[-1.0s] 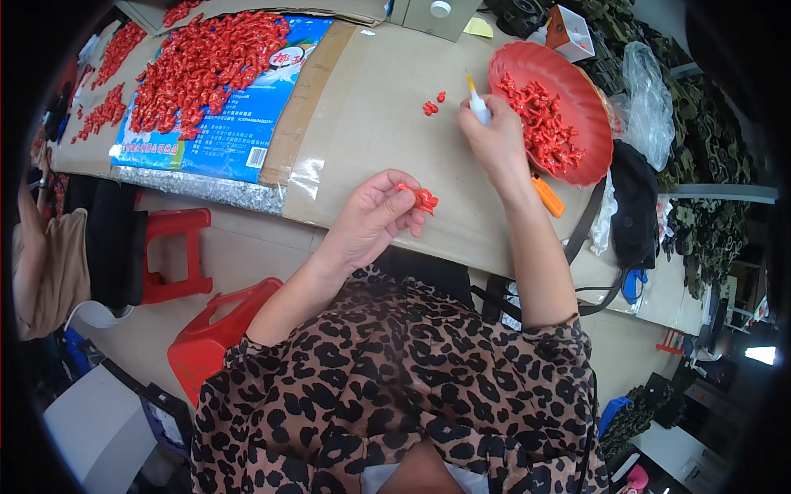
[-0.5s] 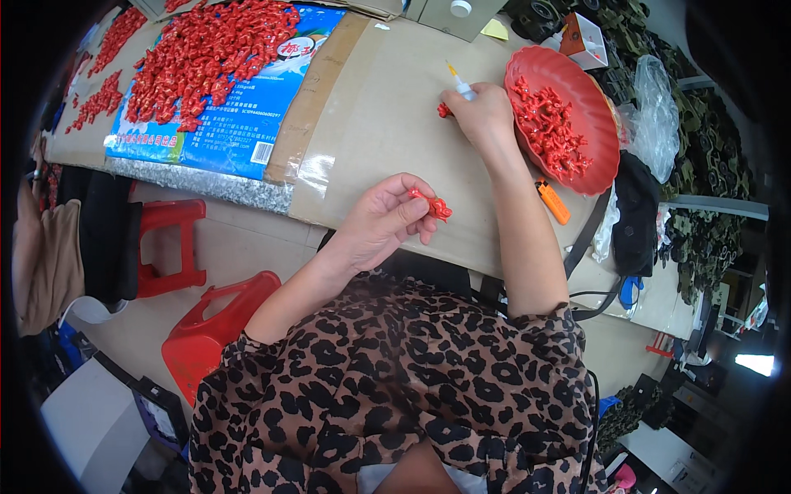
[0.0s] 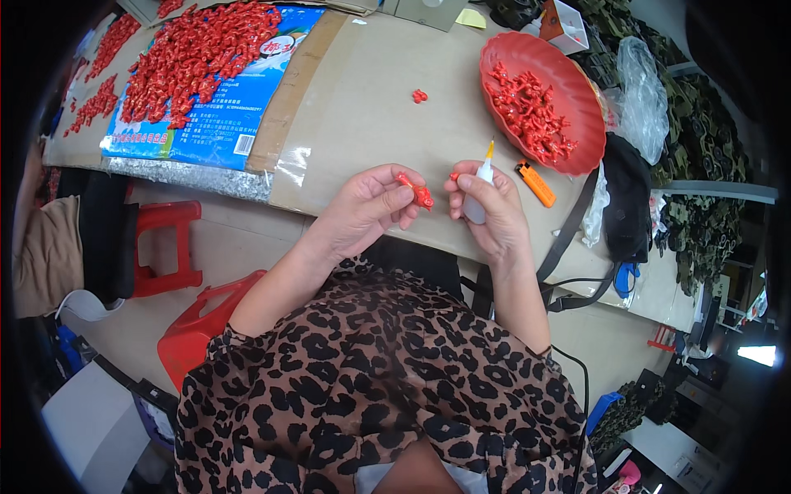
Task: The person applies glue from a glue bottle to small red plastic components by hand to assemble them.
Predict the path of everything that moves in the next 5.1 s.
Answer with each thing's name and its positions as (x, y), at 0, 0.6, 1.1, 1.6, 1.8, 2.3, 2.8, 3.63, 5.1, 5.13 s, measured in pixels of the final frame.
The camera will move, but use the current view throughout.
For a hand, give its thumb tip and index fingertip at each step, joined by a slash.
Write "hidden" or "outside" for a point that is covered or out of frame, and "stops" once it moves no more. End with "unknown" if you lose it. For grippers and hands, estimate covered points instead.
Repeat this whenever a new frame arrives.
white glue bottle with yellow nozzle: (478, 193) (484, 218) (482, 222) (479, 222) (476, 222) (480, 212) (478, 209) (475, 204) stops
red plastic figurine body: (417, 191) (428, 202) (430, 207) (430, 206) (428, 205) (434, 200) (433, 200) (431, 197) stops
tiny red plastic piece: (455, 177) (460, 203) (446, 212) (444, 212) (441, 212) hidden hidden hidden hidden hidden
left hand: (409, 191)/(422, 187) (424, 202)/(434, 198) (428, 207)/(437, 205) (429, 209)/(437, 204) (429, 211)/(436, 204) (431, 206)/(441, 196) (434, 209)/(445, 197) stops
right hand: (464, 178)/(459, 175) (470, 206)/(464, 203) (455, 216)/(455, 217) (450, 216)/(452, 217) (449, 214)/(449, 215) (457, 208)/(453, 207) (453, 208)/(451, 209) (451, 202)/(450, 207) stops

